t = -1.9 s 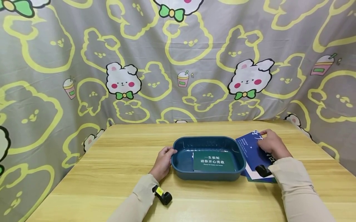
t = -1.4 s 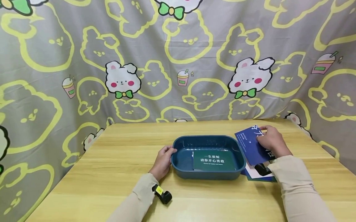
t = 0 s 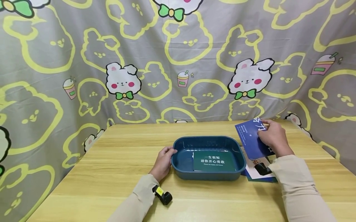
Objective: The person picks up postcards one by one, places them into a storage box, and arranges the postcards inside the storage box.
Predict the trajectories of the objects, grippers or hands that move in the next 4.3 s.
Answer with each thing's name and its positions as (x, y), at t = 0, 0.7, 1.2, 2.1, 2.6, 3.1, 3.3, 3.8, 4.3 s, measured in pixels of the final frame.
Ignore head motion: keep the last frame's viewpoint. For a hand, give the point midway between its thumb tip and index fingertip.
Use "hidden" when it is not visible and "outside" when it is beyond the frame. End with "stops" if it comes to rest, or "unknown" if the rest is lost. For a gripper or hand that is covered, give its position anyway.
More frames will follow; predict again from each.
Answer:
blue postcard with large white characters: (255, 139) (254, 136) (253, 134) (247, 133) (243, 134) (238, 134) (236, 134) (230, 137) (226, 139)
right hand: (264, 127) (265, 123) (264, 121) (256, 120) (251, 121) (246, 121) (243, 121) (237, 125) (233, 126)

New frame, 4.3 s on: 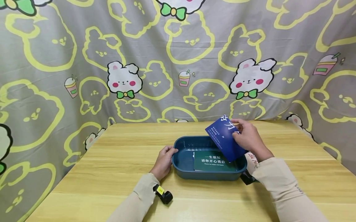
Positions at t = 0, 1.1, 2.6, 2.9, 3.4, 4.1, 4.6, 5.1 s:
blue postcard with large white characters: (228, 139) (220, 145) (216, 156) (216, 157) (215, 159) (215, 160) stops
right hand: (234, 126) (224, 132) (213, 146) (214, 148) (213, 149) (215, 154) (215, 152) (217, 141)

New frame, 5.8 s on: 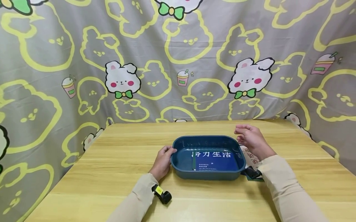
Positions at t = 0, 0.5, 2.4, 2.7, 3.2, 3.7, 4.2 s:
pink postcard with red characters: (253, 159) (253, 159) hidden (255, 148) (255, 144) (255, 140) (256, 137)
right hand: (236, 129) (255, 146) unknown

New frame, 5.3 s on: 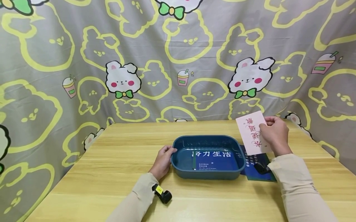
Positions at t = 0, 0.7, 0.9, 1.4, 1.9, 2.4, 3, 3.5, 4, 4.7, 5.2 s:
pink postcard with red characters: (254, 133) (252, 130) (251, 129) (249, 127) (245, 125) (238, 126) (230, 132) (225, 137) (219, 142) (216, 152) (215, 156)
right hand: (265, 122) (265, 119) (264, 118) (263, 116) (258, 114) (250, 115) (239, 119) (230, 124) (223, 129) (213, 140) (209, 147)

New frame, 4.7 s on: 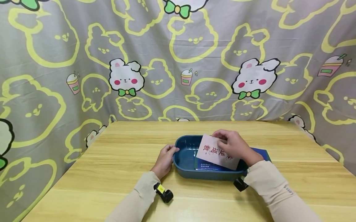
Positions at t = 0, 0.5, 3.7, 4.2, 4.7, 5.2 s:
pink postcard with red characters: (219, 152) (218, 157) (217, 161) stops
blue postcard with three lines of white text: (261, 155) (261, 155) hidden hidden (263, 142) (262, 138)
right hand: (216, 140) (212, 148) unknown

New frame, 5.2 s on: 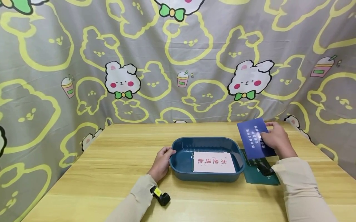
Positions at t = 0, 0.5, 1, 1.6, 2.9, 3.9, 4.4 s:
blue postcard with three lines of white text: (256, 139) (253, 134) (248, 134) (246, 133) (226, 138) (217, 148) (214, 157)
right hand: (267, 129) (263, 124) (258, 121) (255, 119) (233, 126) (220, 138) (214, 147)

